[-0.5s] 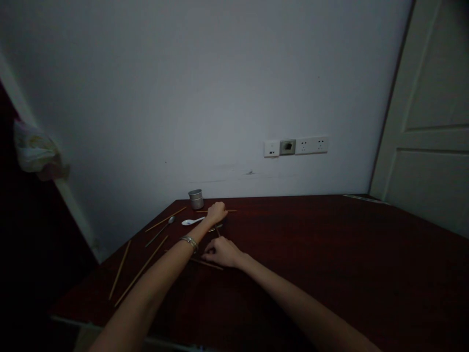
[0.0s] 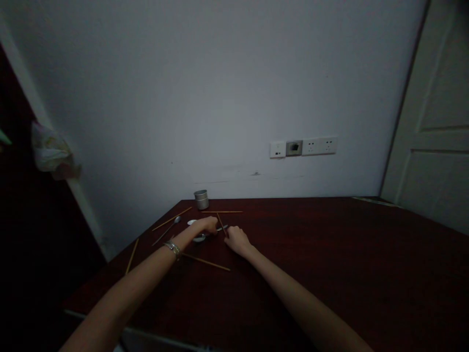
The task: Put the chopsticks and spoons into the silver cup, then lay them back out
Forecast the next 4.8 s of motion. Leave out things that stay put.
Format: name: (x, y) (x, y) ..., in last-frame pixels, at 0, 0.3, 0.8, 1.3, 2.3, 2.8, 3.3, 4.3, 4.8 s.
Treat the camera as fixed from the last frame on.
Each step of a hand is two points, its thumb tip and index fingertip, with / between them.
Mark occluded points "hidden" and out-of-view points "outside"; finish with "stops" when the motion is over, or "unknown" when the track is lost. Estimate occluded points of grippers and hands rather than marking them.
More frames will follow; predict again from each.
metal tablespoon: (210, 234) (205, 235) (201, 238) stops
left hand: (214, 234)/(213, 234) (206, 235)/(206, 237) (207, 235)/(205, 235) (260, 228)/(257, 220) (267, 230)/(263, 224) (239, 208)/(241, 207) (201, 209)/(199, 215) (182, 260)/(190, 255) (184, 259)/(186, 260)
right hand: (228, 239)/(227, 236) (229, 238)/(228, 236) (226, 236)/(227, 240) (274, 233)/(272, 226) (296, 234)/(296, 231) (258, 233)/(253, 224) (217, 251)/(210, 250) (223, 225)/(225, 223) (222, 224)/(225, 222)

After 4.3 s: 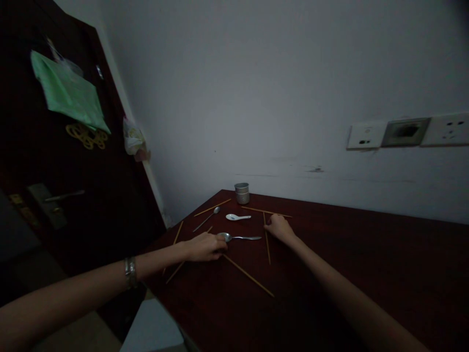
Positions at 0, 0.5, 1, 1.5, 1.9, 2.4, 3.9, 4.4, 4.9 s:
brown wooden chopstick: (267, 237) (266, 237) (276, 240) (300, 235) (353, 249) (394, 294) (365, 275) (347, 282) (349, 280)
brown wooden chopstick: (242, 270) (242, 273) (250, 272) (289, 261) (344, 269) (388, 287) (364, 277) (350, 286) (350, 283)
left hand: (219, 257)/(227, 254) (220, 257)/(222, 257) (225, 254)/(228, 255) (249, 243)/(256, 247) (297, 240)/(302, 244) (331, 245)/(336, 249) (336, 226)/(335, 227) (343, 232)/(341, 233) (347, 233)/(335, 238)
right hand: (266, 227)/(269, 225) (264, 226)/(268, 223) (267, 228)/(271, 221) (288, 219)/(292, 225) (336, 232)/(333, 231) (357, 259)/(352, 257) (349, 251)/(342, 250) (338, 257)/(331, 260) (340, 255)/(336, 258)

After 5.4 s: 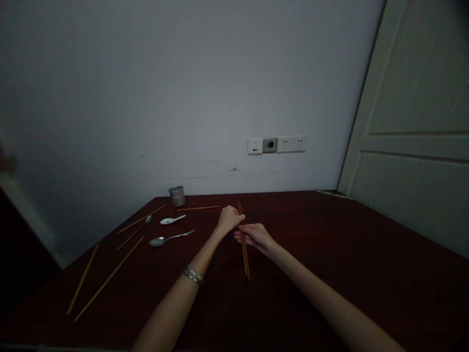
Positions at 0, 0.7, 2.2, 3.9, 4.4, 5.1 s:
brown wooden chopstick: (245, 241) (232, 246) (229, 252) (228, 245) stops
brown wooden chopstick: (243, 241) (230, 246) (227, 252) (226, 245) stops
left hand: (241, 217)/(240, 221) (231, 226)/(227, 229) (229, 228)/(226, 225) unknown
right hand: (238, 226)/(237, 231) (246, 225)/(246, 229) (231, 253)/(228, 249) (195, 224)/(192, 226) (138, 258)/(127, 263) (119, 271)/(119, 273)

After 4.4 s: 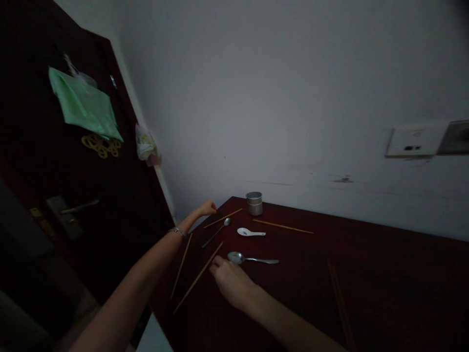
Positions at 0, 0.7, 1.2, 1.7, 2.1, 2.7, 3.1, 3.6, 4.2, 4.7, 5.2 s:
light wooden chopstick: (223, 218) (224, 217) (224, 218) (219, 214) (225, 191) (307, 215) (380, 256) (391, 266) (389, 264) (395, 271) (393, 275)
light wooden chopstick: (199, 277) (199, 274) (199, 276) (200, 280) (233, 271) (368, 253) (402, 267) (405, 272) (404, 270) (410, 280) (408, 283)
left hand: (215, 213)/(216, 214) (221, 220)/(220, 223) (221, 219)/(221, 221) (219, 217)/(218, 218) (225, 194)/(226, 196) (310, 218)/(313, 216) (391, 256)/(391, 256) (408, 269)/(408, 269) (421, 277)/(401, 269) (421, 287)/(400, 276) (426, 292)/(394, 277)
right hand: (221, 274)/(212, 274) (205, 275)/(205, 277) (201, 273)/(204, 274) (200, 273)/(201, 274) (238, 262)/(238, 262) (383, 252)/(359, 240) (412, 266)/(391, 252) (416, 272)/(390, 255) (404, 237)/(398, 232) (394, 241)/(396, 237) (396, 243)/(394, 241)

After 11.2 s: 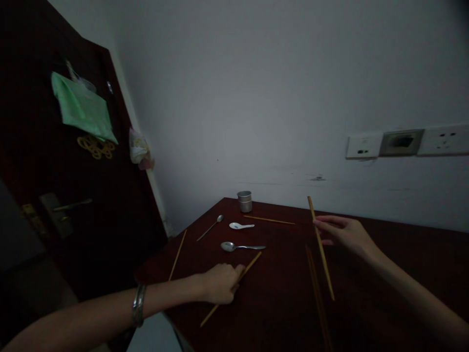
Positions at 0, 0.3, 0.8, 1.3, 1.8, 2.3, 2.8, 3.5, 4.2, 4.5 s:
light wooden chopstick: (269, 220) (269, 220) (269, 220) (268, 216) (273, 184) (282, 197) (287, 206) (289, 212) (293, 214) (289, 216)
light wooden chopstick: (232, 287) (232, 286) (239, 277) stops
light wooden chopstick: (321, 247) (320, 244) (328, 241) (331, 238) (329, 240) (322, 241) (323, 241) (324, 239) (325, 238) (335, 233)
left hand: (237, 289)/(243, 277) (238, 287)/(244, 266) (254, 217)/(255, 217) (263, 216)/(265, 218) (272, 190)/(271, 189) (280, 199)/(279, 198) (287, 205)/(285, 205) (291, 213)/(291, 214) (292, 216)/(293, 217) (292, 220)/(294, 221)
right hand: (314, 223)/(314, 220) (313, 222)/(313, 218) (321, 217)/(322, 215) (324, 214)/(323, 213) (321, 214)/(320, 214) (315, 214)/(314, 215) (315, 214)/(314, 215) (316, 213)/(313, 212) (315, 213)/(313, 213) (323, 208)/(321, 207)

